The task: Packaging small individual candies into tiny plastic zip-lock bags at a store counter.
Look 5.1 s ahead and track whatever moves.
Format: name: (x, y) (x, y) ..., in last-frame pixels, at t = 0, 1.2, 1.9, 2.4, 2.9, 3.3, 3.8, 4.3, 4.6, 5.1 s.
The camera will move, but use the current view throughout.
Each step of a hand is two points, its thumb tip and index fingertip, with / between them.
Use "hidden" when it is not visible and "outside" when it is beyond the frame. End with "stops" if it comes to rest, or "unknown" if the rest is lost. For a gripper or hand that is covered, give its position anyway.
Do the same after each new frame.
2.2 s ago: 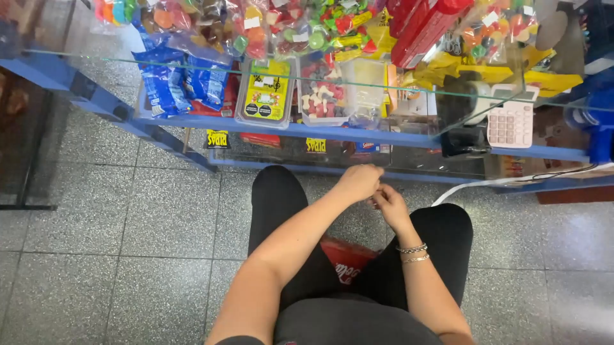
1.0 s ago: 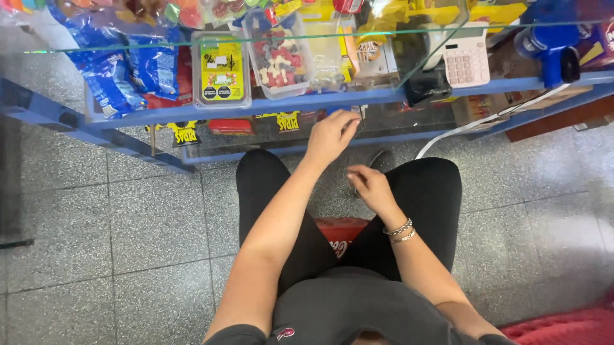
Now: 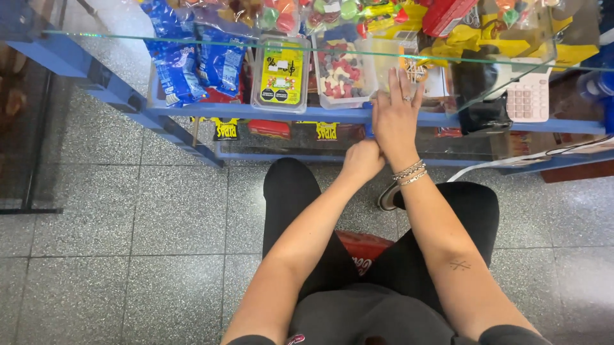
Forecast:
left hand: (381, 154)/(377, 158) (387, 157)/(385, 162) (387, 159)/(387, 160) (387, 162)/(387, 162) (385, 161)/(385, 162) (386, 163)/(386, 163) (387, 142)/(393, 138) (392, 148)/(397, 143) (398, 148)/(400, 147) (401, 143)/(405, 141)
right hand: (372, 98)/(380, 94) (395, 83)/(381, 71) (388, 80)/(380, 72) (378, 81)/(374, 62) (381, 80)/(380, 74) (383, 80)/(387, 91) (424, 109)/(421, 106) (418, 153)/(414, 148) (415, 154)/(413, 150) (421, 147)/(419, 144)

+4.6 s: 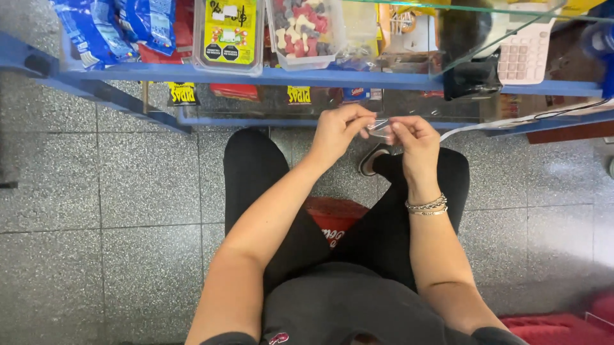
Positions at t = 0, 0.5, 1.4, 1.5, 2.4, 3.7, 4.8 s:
small clear zip-lock bag: (380, 127) (387, 119) (377, 122) (377, 126) (383, 141) (371, 121) (366, 136)
left hand: (373, 118)/(376, 117) (377, 112)/(382, 110) (366, 108)/(365, 119) (368, 112)/(373, 110) (388, 132)/(382, 127) (363, 125)/(361, 128) (354, 143)/(357, 152)
right hand: (394, 123)/(392, 119) (400, 116)/(399, 112) (395, 119)/(393, 124) (394, 121)/(393, 118) (382, 127)/(385, 137) (372, 126)/(375, 130) (365, 146)/(370, 144)

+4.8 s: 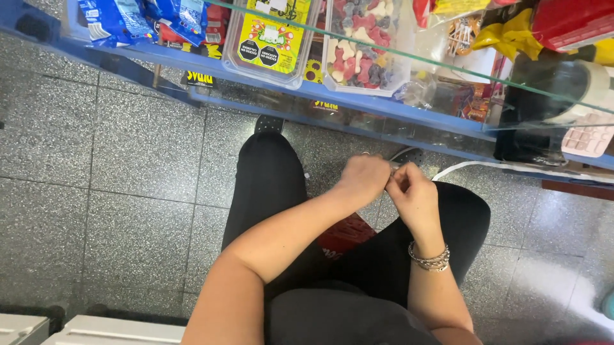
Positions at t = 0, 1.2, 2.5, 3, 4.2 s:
small clear zip-lock bag: (393, 171) (402, 164) (413, 169) (423, 163) (416, 172)
left hand: (378, 174)/(378, 183) (393, 161)/(409, 167) (403, 178)/(412, 171) (413, 165)/(424, 165) (419, 189)/(419, 185)
right hand: (390, 182)/(396, 182) (415, 166)/(415, 161) (432, 161)/(431, 163) (452, 157)/(440, 162) (421, 160)/(408, 165)

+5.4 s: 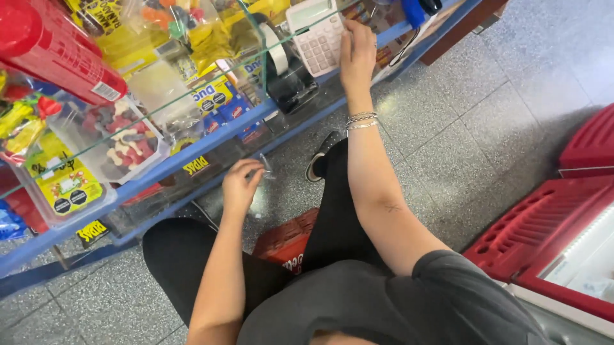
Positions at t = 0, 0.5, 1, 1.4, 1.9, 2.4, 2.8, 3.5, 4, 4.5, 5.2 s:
left hand: (262, 169)/(263, 167) (264, 168)/(266, 165) (266, 170)/(268, 167) (265, 171)/(267, 167) (270, 175)/(272, 169) (268, 175)/(269, 168) (270, 177)/(268, 166) (272, 170)/(271, 159) (273, 170)/(272, 159) (269, 169)/(267, 157) (246, 181)/(252, 169)
right hand: (347, 34)/(345, 23) (349, 37)/(341, 33) (331, 48)/(326, 51) (352, 51)/(345, 31) (345, 45)/(336, 34) (349, 40)/(349, 19) (346, 44)/(345, 25) (325, 52)/(318, 48) (358, 46)/(347, 49) (372, 44)/(360, 35) (271, 158)/(261, 173)

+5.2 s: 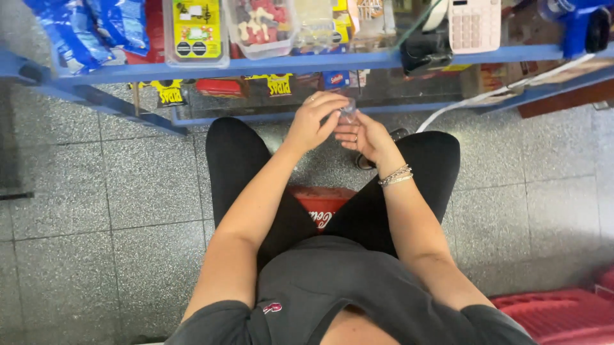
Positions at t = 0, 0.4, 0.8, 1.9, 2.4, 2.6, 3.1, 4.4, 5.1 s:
small clear zip-lock bag: (347, 112) (346, 111) (348, 104) (346, 97) (344, 95) (347, 87) (341, 91) (347, 91) (342, 94)
clear lidded candy tub with yellow-green label: (196, 24) (196, 24) (196, 24) (196, 24) (198, 32) (182, 67) (232, 127) (287, 79) (199, 64)
left hand: (338, 112)/(349, 104) (337, 105)/(348, 101) (358, 123)/(355, 105) (350, 111)/(346, 84) (201, 59)/(223, 85) (179, 99)/(173, 81) (172, 97)/(183, 82) (291, 146)/(282, 125) (214, 93)/(203, 86)
right hand: (357, 111)/(339, 120) (348, 104)/(346, 109) (350, 105)/(348, 111) (349, 100)/(345, 106) (346, 96)/(342, 102) (348, 97)/(344, 98) (344, 97)/(342, 104) (351, 96)/(348, 107) (351, 96)/(345, 104)

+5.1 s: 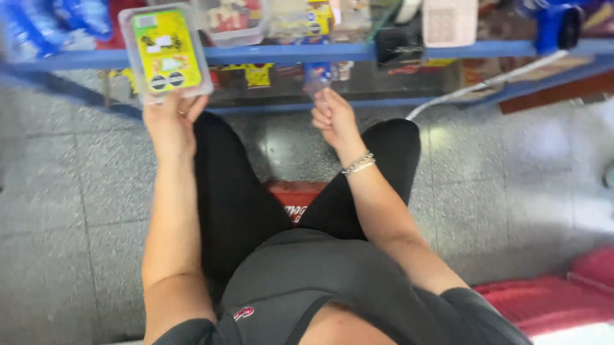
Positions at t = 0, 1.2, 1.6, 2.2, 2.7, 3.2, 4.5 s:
small clear zip-lock bag: (317, 86) (328, 67) (331, 69) (328, 81) (310, 80) (311, 76) (322, 70)
clear lidded candy tub with yellow-green label: (164, 53) (163, 1) stops
small pink candy: hidden hidden hidden (310, 76) (297, 67) (310, 85) (313, 78)
left hand: (179, 84)/(168, 76) outside (233, 4)/outside (315, 84)/(314, 75) (299, 75)/(297, 69) (302, 80)/(310, 50) unknown
right hand: (326, 88)/(320, 96) (335, 67)/(327, 79) (337, 67)/(326, 74) (339, 73)/(331, 76) (329, 83)/(323, 75) (319, 87)/(315, 69) (325, 84)/(321, 69)

